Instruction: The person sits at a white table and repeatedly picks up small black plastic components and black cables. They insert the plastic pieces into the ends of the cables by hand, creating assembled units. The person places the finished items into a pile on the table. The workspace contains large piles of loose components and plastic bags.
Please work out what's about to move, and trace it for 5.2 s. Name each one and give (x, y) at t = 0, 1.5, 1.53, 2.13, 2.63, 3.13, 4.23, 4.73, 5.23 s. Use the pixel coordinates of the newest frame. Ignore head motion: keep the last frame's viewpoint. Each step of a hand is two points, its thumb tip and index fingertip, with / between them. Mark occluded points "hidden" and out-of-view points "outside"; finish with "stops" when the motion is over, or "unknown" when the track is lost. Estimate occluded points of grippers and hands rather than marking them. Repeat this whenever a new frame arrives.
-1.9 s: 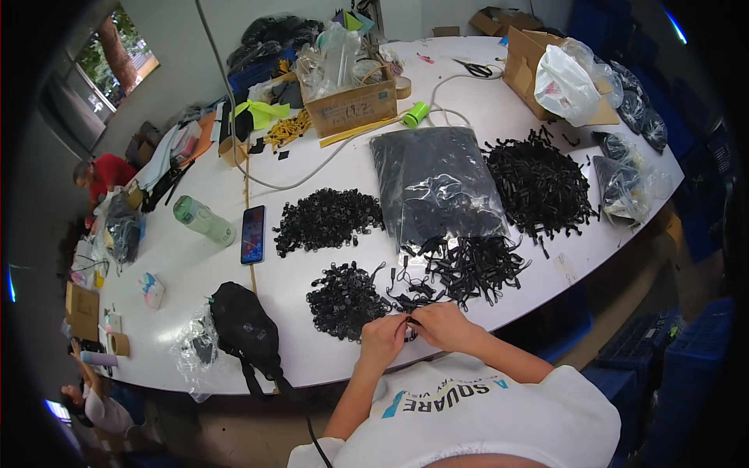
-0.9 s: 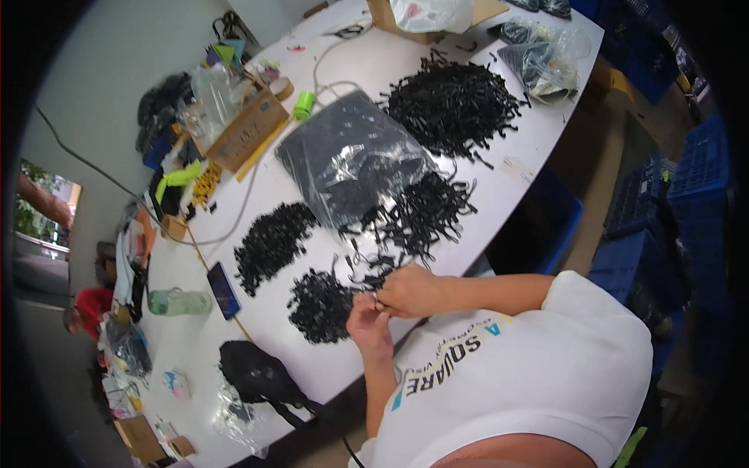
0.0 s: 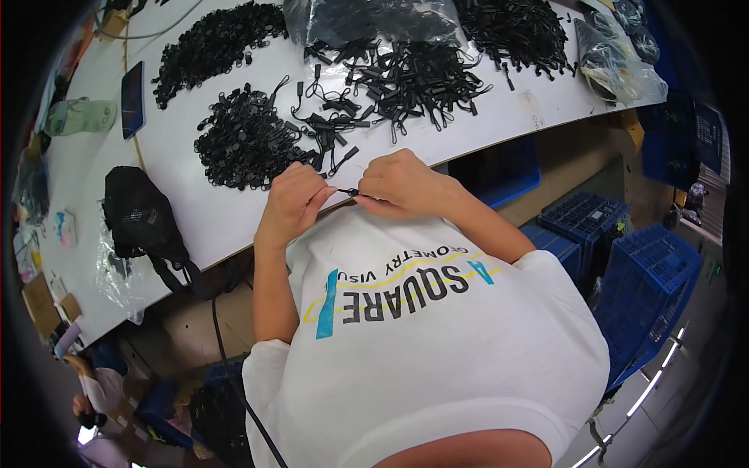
black zipper pull cord: (353, 192) (348, 152) (347, 153) (341, 158) (325, 159) (333, 157) (341, 163) (345, 155) (353, 166)
small black zipper slider: hidden (336, 164) (335, 165) (314, 158) (315, 158) (326, 157) (326, 158) (336, 153) (336, 161)
left hand: (332, 187)/(320, 193) (325, 168)/(323, 160) (324, 168)/(321, 161) (307, 156)/(306, 157) (310, 157)/(305, 160) (325, 163)/(322, 170) (322, 152)/(323, 157) (327, 150)/(336, 143) (328, 153)/(329, 149)
right hand: (363, 202)/(375, 194) (359, 150)/(357, 139) (355, 152)/(354, 141) (342, 173)/(359, 164) (332, 169)/(340, 158) (345, 175)/(345, 169) (349, 180)/(356, 169) (340, 170)/(346, 157) (344, 176)/(347, 162)

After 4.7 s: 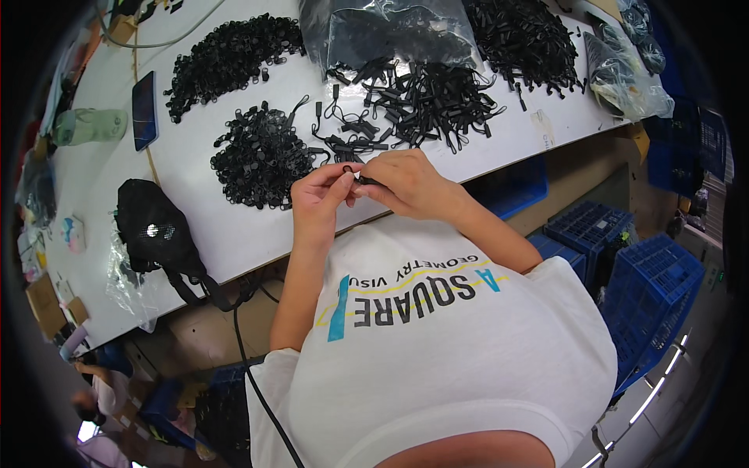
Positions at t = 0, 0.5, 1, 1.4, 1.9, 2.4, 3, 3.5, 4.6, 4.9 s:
black zipper pull cord: (365, 179) (373, 190) (366, 187) (366, 184) (367, 180) (350, 186) (334, 200) hidden hidden hidden
small black zipper slider: (356, 177) (356, 185) (354, 188) (358, 184) (358, 177) (343, 184) (321, 202) hidden hidden hidden
black zipper pull cord: hidden hidden hidden hidden hidden hidden hidden hidden (399, 127) (389, 115)
left hand: (348, 175)/(355, 166) (348, 178)/(349, 173) (347, 186)/(351, 178) (349, 186)/(353, 175) (349, 180)/(348, 173) (347, 178)/(338, 174) (322, 202)/(315, 203) (333, 155)/(326, 143) (344, 145)/(326, 139) (336, 143)/(323, 136)
right hand: (361, 195)/(366, 181) (364, 200)/(368, 187) (362, 195)/(372, 189) (366, 192)/(374, 184) (369, 189)/(379, 183) (355, 199)/(370, 198) (349, 217)/(361, 209) (392, 138)/(399, 108) (383, 127)/(397, 136) (390, 124)/(407, 137)

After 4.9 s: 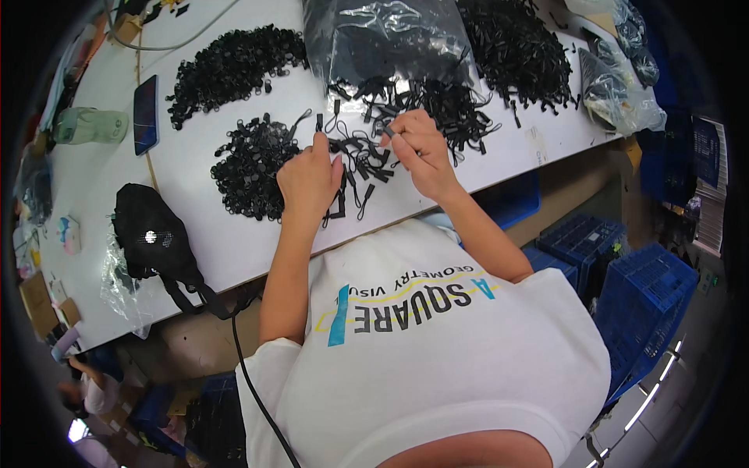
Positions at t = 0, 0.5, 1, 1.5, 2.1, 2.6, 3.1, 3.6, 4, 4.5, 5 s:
black zipper pull cord: (389, 132) (428, 165) (405, 195) (384, 168) (349, 223) (360, 222) (359, 191) (370, 186) (361, 177) (357, 177) (356, 173)
small black zipper slider: hidden hidden (333, 150) (331, 160) (353, 228) (356, 225) hidden hidden hidden hidden hidden
left hand: (335, 158)/(322, 150) (331, 156)/(325, 143) (327, 157)/(321, 152) (323, 171)/(321, 165) (340, 226)/(343, 219) (346, 227)/(345, 221) (348, 189)/(350, 202) (356, 179)/(362, 169) (349, 181)/(350, 173) stops
right hand: (389, 141)/(405, 154) (416, 168)/(441, 181) (403, 198)/(403, 194) (387, 173)/(393, 170) (371, 226)/(364, 221) (364, 235)/(361, 227) (367, 206)/(369, 197) (363, 200)/(372, 193) (357, 192)/(367, 186) (358, 182)/(369, 179) (356, 182)/(368, 179)

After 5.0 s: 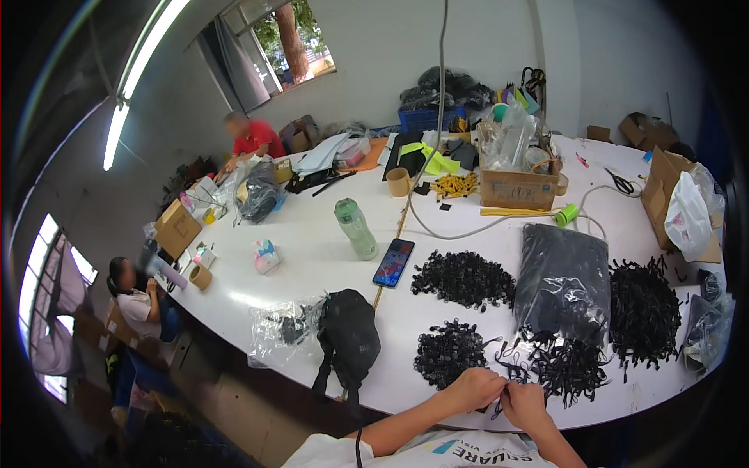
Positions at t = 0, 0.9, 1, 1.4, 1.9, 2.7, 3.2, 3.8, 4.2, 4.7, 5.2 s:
black zipper pull cord: (506, 388) (500, 399) (499, 400) (498, 403) (497, 408) hidden hidden hidden hidden hidden hidden
left hand: (498, 390)/(501, 383) (496, 402)/(493, 398) (495, 395)/(492, 392) (490, 404)/(489, 402) (478, 394)/(471, 399) (460, 373)/(458, 361) (461, 375)/(459, 366) (463, 392)/(463, 373) (465, 390)/(464, 372) (470, 376)/(467, 370) (466, 369)/(463, 368)
right hand: (502, 394)/(510, 396) (493, 406)/(504, 408) (492, 405)/(502, 410) (494, 412)/(500, 412) (501, 416)/(506, 419) (592, 334)/(608, 325) (645, 303)/(651, 298) (527, 372)/(532, 361) (567, 343)/(566, 354) (584, 348)/(575, 345) (568, 356)/(565, 351)

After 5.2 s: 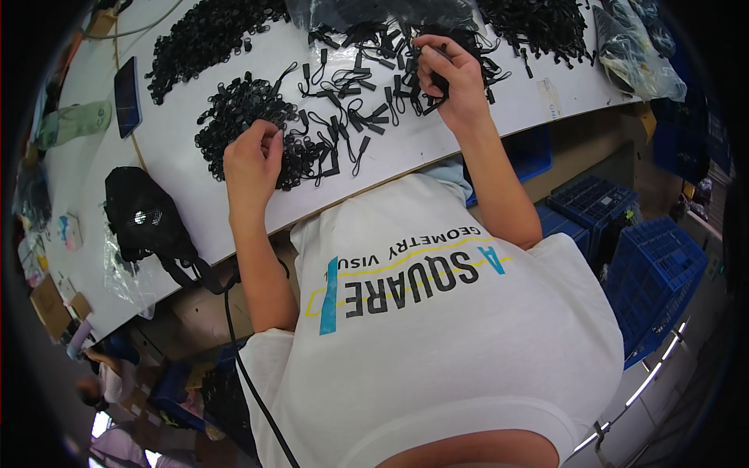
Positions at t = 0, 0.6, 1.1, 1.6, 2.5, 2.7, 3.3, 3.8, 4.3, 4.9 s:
black zipper pull cord: (438, 77) (420, 80) (372, 114) (344, 119) (330, 90) (334, 95) (365, 183) (357, 166) (351, 182) (349, 159)
small black zipper slider: hidden (298, 127) (322, 125) (327, 97) (320, 91) (319, 108) (355, 202) (349, 166) (338, 175) (334, 153)
left hand: (277, 134)/(273, 134) (288, 128)/(289, 121) (314, 125)/(311, 123) (325, 108)/(319, 104) (311, 93)/(307, 94) (311, 109)/(310, 107) (342, 193)/(344, 181) (341, 172)/(341, 180) (317, 153)/(322, 165) (327, 153)/(328, 142)
right hand: (425, 49)/(415, 43) (394, 77)/(390, 75) (347, 121)/(354, 129) (339, 143)/(338, 121) (338, 100)/(339, 92) (338, 102)/(337, 92) (362, 197)/(357, 197) (355, 176)/(350, 161) (365, 192)/(365, 174) (345, 171)/(360, 163)

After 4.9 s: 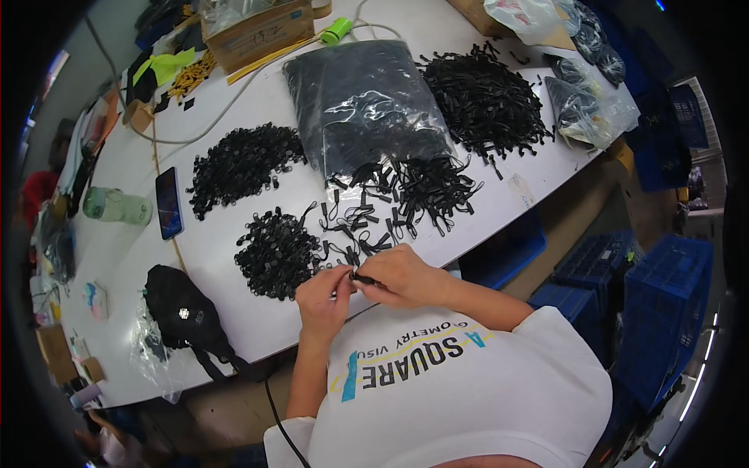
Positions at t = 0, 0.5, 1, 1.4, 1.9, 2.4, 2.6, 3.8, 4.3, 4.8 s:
black zipper pull cord: (364, 280) (362, 269) (358, 275) (365, 266) (352, 289) (449, 174) hidden hidden hidden hidden
small black zipper slider: (352, 276) (353, 277) (354, 277) (357, 262) (340, 291) hidden hidden hidden hidden hidden
left hand: (347, 276)/(346, 267) (352, 277)/(352, 268) (360, 283)/(353, 277) (346, 258)/(347, 256) (339, 283)/(328, 290) (289, 276)/(286, 258) (275, 284)/(279, 265) unknown
right hand: (362, 289)/(372, 282) (369, 276)/(371, 269) (363, 286)/(370, 276) (362, 276)/(376, 275) (368, 294)/(380, 286) (428, 176)/(431, 177) (471, 120)/(468, 137) unknown

